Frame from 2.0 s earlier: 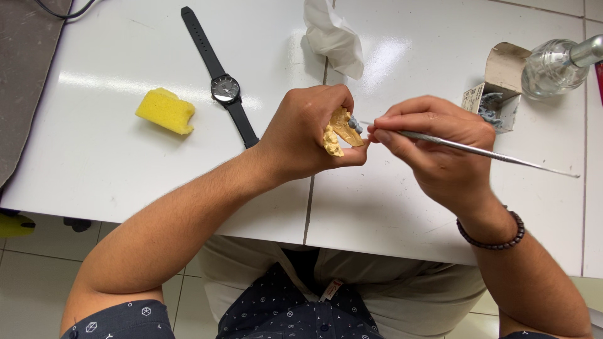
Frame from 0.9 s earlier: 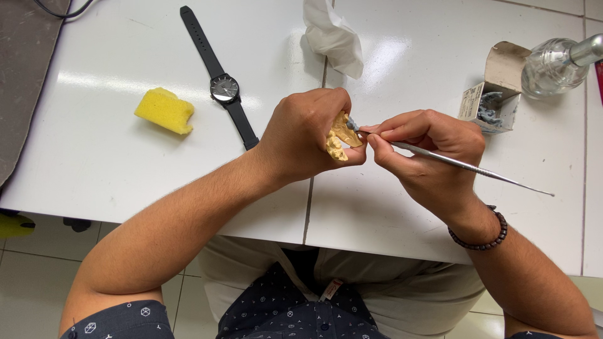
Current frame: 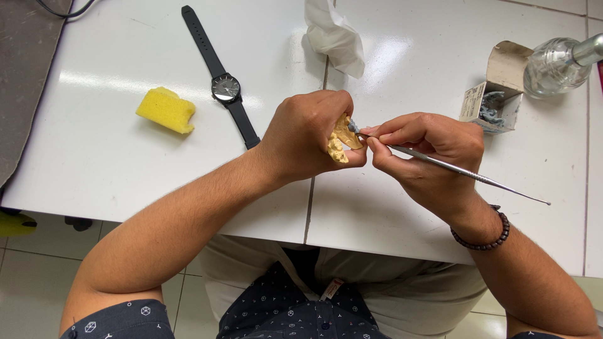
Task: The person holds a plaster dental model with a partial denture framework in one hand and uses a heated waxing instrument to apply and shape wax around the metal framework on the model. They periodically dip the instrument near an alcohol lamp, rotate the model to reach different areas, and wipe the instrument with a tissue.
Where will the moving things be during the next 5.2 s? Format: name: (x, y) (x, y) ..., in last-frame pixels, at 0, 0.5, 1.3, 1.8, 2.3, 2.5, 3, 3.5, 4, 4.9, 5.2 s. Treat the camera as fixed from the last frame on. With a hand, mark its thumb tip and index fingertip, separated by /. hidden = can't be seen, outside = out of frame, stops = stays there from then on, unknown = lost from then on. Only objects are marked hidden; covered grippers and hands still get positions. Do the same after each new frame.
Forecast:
metal waxing instrument: (450, 167) (464, 164) outside (522, 140) (497, 152) (484, 154) (479, 165) (484, 165) (487, 167) (492, 173) (564, 130)
left hand: (361, 143)/(340, 125) (365, 142)/(343, 124) (394, 154)/(372, 123) (378, 161)/(357, 129) (376, 161)/(350, 135) (375, 162)/(349, 139) (374, 162)/(350, 137) (374, 163)/(350, 136) (375, 161)/(351, 135) (376, 160)/(353, 131) (381, 149)/(359, 126)
right hand: (372, 137)/(387, 142) (380, 135)/(396, 141) (551, 68)/(528, 74) (467, 115)/(432, 132) (406, 140)/(413, 134) (399, 141)/(412, 141) (392, 142)/(410, 145) (394, 144)/(411, 149) (394, 144)/(414, 149) (397, 148)/(418, 152) (497, 93)/(474, 96)

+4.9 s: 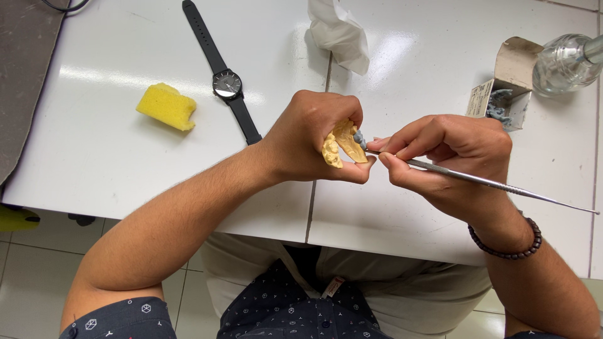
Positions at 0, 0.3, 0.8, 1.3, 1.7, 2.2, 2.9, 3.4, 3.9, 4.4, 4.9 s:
yellow plaster dental model: (343, 140) (336, 146) (336, 133) (333, 133) (334, 131) (336, 137) stops
metal waxing instrument: (477, 180) (546, 141) (494, 151) (448, 159) (491, 140) (449, 176) (438, 182) (438, 182) (438, 182) (439, 184) (444, 180)
left hand: (368, 163)/(346, 135) (373, 154)/(351, 132) (366, 138)/(337, 121) (365, 131)/(328, 121) (375, 143)/(334, 124) (371, 138)/(338, 120) (369, 139)/(335, 125) stops
right hand: (388, 153)/(407, 158) (485, 103)/(462, 105) (432, 110)/(414, 124) (370, 134)/(378, 123) (425, 116)/(419, 113) (377, 133)/(394, 130) (366, 131)/(386, 137) (365, 131)/(385, 137) (365, 130)/(385, 136) (367, 133)/(385, 138) (370, 133)/(389, 141)

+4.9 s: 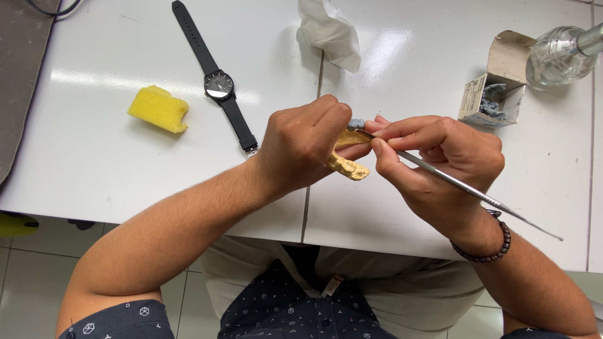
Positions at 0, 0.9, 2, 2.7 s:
yellow plaster dental model: (343, 143) (337, 156) (335, 149) (338, 150)
metal waxing instrument: (458, 184) (542, 159) (486, 179) (458, 180)
left hand: (375, 140)/(342, 130) (386, 157)/(346, 136) (369, 148)/(341, 130) (373, 152)/(335, 138)
right hand: (379, 135)/(399, 143) (480, 111)/(464, 93) (388, 148)/(394, 137) (374, 145)/(388, 150)

